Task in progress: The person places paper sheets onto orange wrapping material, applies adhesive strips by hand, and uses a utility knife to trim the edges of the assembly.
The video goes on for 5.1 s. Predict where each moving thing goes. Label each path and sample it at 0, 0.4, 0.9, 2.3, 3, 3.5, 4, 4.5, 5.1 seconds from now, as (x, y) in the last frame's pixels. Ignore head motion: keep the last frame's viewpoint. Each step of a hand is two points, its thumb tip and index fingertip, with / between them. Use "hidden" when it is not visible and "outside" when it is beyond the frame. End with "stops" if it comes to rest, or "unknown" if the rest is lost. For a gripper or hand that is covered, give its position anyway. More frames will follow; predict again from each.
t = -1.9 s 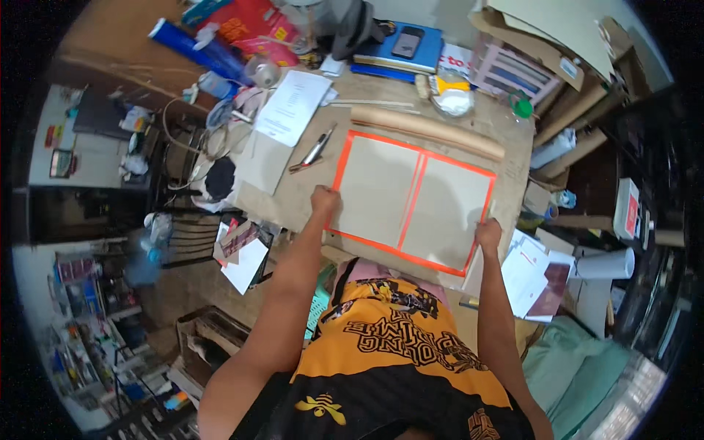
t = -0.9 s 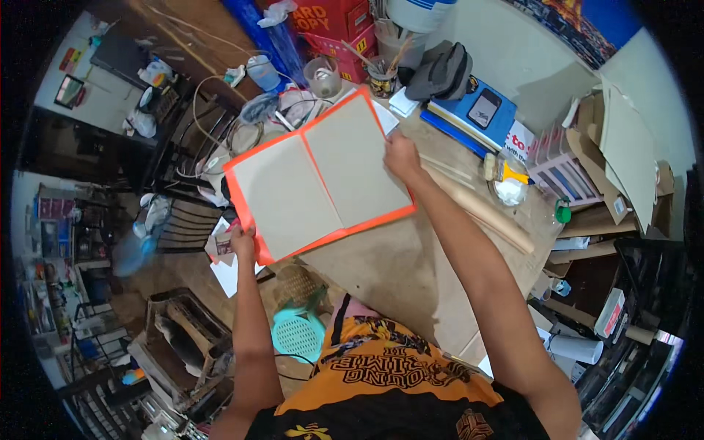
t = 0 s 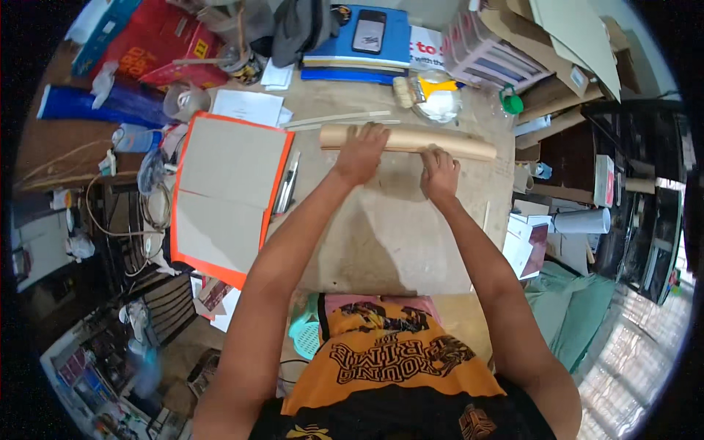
roll of orange wrapping material with brown backing: (408, 141) (414, 147) (391, 256) (400, 217) (397, 206) (381, 234) (391, 245) stops
narrow cardboard spine strip: (485, 222) (485, 222) (485, 222) (485, 222) (485, 222) (439, 251) (379, 284) (401, 285) (396, 292)
left hand: (375, 154)/(380, 136) (381, 154)/(391, 137) (355, 261)/(368, 240) (363, 208)/(372, 178) (464, 236)/(468, 233) (490, 256)/(499, 253) (370, 277)/(371, 276) (395, 255)/(391, 261) (392, 269)/(394, 267)
right hand: (428, 169)/(428, 150) (431, 167)/(431, 155) (411, 270)/(406, 260) (393, 286)/(415, 255) (387, 288)/(416, 256) (394, 272)/(406, 250) (394, 286)/(416, 241) (396, 282)/(416, 245) (395, 284)/(413, 247)

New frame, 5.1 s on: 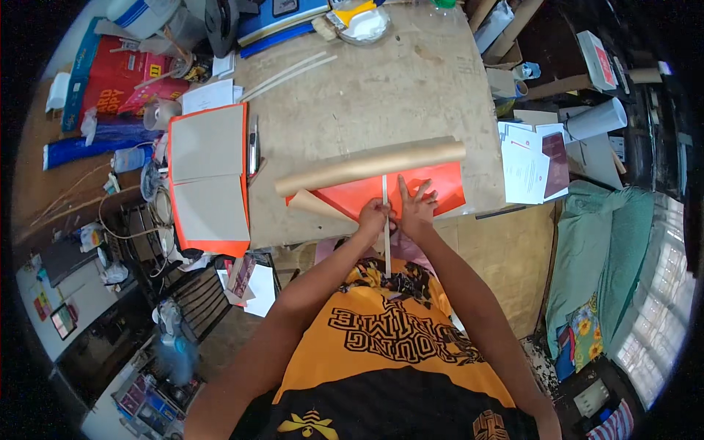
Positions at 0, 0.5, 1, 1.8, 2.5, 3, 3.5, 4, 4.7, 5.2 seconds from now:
orange cover with grey boards attached: (208, 178) (208, 178) (208, 178) (208, 178) (208, 178) (208, 178) (215, 172) (212, 176) (198, 180) (185, 181)
roll of orange wrapping material with brown backing: (374, 181) (369, 158) (371, 131) (368, 147) (364, 170) (353, 154) (340, 158) (322, 171) (314, 172) (314, 172)
narrow cardboard spine strip: (386, 224) (384, 197) (388, 159) (375, 171) (349, 178) stops
left hand: (388, 205)/(389, 203) (382, 153)/(380, 144) (366, 113)/(362, 107) (364, 117)/(359, 117) (293, 193)/(289, 187) (222, 239)/(218, 249) (233, 238)/(236, 240) (218, 236)/(218, 232) (180, 236)/(193, 224) (234, 211)/(235, 214)
right hand: (396, 221)/(402, 176) (398, 220)/(402, 177) (389, 227)/(406, 184) (385, 225)/(386, 200) (396, 220)/(399, 188) (389, 213)/(401, 180) (365, 192)/(374, 162) (332, 190)/(331, 159) (229, 212)/(215, 205) (223, 203)/(209, 198)

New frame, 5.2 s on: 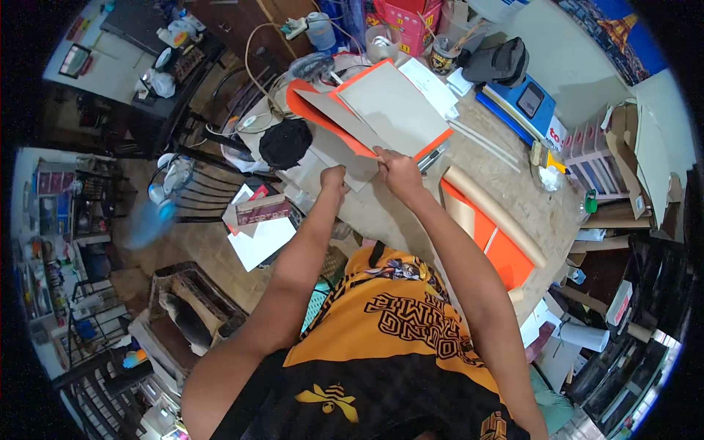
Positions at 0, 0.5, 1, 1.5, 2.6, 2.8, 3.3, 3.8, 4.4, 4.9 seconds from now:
orange cover with grey boards attached: (368, 113) (375, 113) (369, 113) (367, 112) (370, 128) stops
roll of orange wrapping material with brown backing: (492, 231) (492, 231) (492, 231) (492, 231) (508, 272) (495, 228) (495, 237) (508, 232) (507, 229) (495, 236)
grey cardboard sheet: (350, 162) (353, 160) (348, 159) (347, 158) (480, 271) (517, 317) (512, 299) (514, 274) (512, 267) (512, 267)
left hand: (344, 166)/(344, 169) (342, 165)/(341, 167) (339, 164)/(338, 166) (339, 163)/(335, 165) (362, 252)/(368, 239) (451, 294)/(452, 286) (476, 302)/(475, 304) (485, 287)/(484, 288) (486, 294)/(484, 295) (454, 259)/(446, 251)
right hand: (383, 164)/(377, 148) (386, 164)/(380, 149) (385, 163)/(377, 148) (384, 161)/(378, 145) (486, 282)/(491, 279) (473, 304)/(479, 300) (454, 319)/(462, 303) (453, 315)/(469, 299) (447, 317)/(453, 300) (452, 311)/(461, 296)

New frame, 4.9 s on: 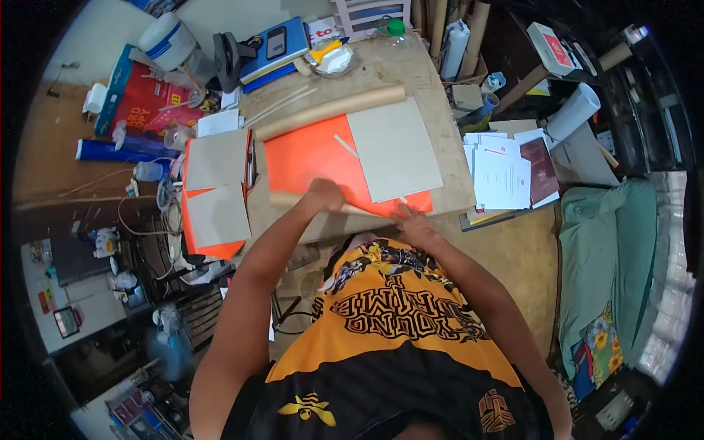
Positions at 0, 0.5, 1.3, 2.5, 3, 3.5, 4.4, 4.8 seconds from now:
narrow cardboard spine strip: (347, 146) (349, 154) (348, 175) (344, 168) (344, 168) (344, 168) (315, 184) (329, 180)
grey cardboard sheet: (394, 150) (394, 150) (394, 150) (392, 149) (317, 180) (303, 186) stops
left hand: (342, 199)/(333, 200) (378, 193)/(374, 202) (350, 186)/(347, 165) (370, 180)/(370, 183) (293, 211)/(296, 207) (285, 220)/(284, 219) (297, 219)/(277, 202) (293, 222)/(277, 205)
right hand: (401, 233)/(393, 214) (412, 206)/(420, 193) (389, 229)/(386, 212) (412, 203)/(419, 193) (412, 204)/(425, 192) (382, 209)/(377, 194) (365, 201)/(370, 196) (376, 201)/(382, 195)

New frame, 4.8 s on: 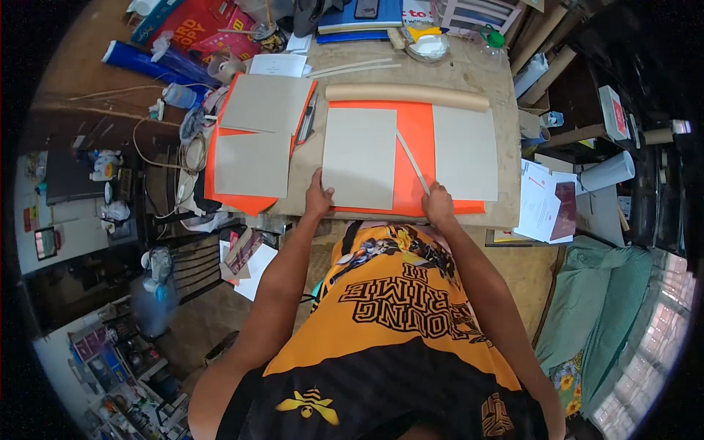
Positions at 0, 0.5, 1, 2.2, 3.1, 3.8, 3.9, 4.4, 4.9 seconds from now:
narrow cardboard spine strip: (415, 165) (421, 163) (439, 161) (440, 170) (428, 156) (411, 151) (408, 152) (404, 159) (403, 158)
left hand: (334, 190)/(321, 168) (332, 185)/(324, 168) (330, 184)/(321, 177) (335, 196)/(326, 190) (323, 161)/(323, 161) (342, 176)/(341, 175) (343, 175)/(343, 176) stops
right hand: (426, 195)/(434, 190) (438, 200)/(446, 197) (449, 201)/(455, 195) (400, 210)/(403, 184) (431, 185)/(436, 186) (410, 180)/(414, 176) (410, 183)/(413, 173) (406, 187)/(409, 167) (405, 187)/(406, 166)

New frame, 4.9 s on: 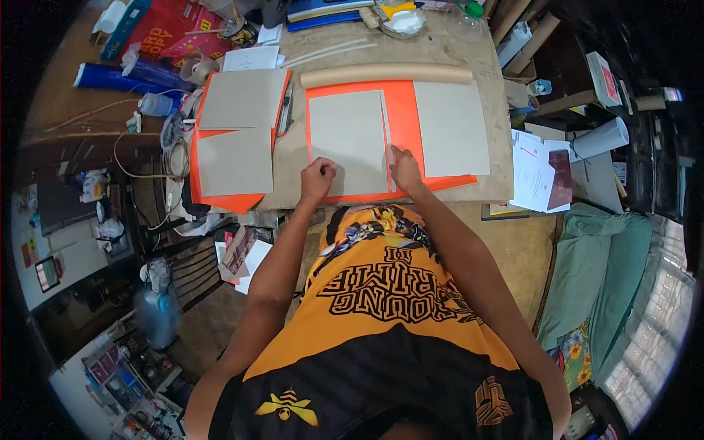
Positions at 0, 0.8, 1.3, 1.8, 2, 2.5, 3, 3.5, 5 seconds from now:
grey cardboard sheet: (451, 129) (451, 129) (451, 129) (451, 129) (451, 129) (449, 129) (444, 131) (428, 144) (432, 141)
left hand: (332, 165)/(331, 166) (334, 169)/(332, 170) (337, 169)/(335, 170) (338, 170)/(336, 170) (339, 165)/(338, 165) (418, 169)/(413, 170) (405, 173)/(400, 173) (394, 191)/(385, 186) (355, 176)/(354, 173)
right hand: (393, 167)/(392, 145) (395, 167)/(391, 147) (395, 172)/(390, 150) (392, 171)/(391, 150) (409, 171)/(408, 154) (449, 193)/(473, 174) (447, 194)/(480, 163) (454, 197)/(469, 170) (458, 197)/(468, 167)

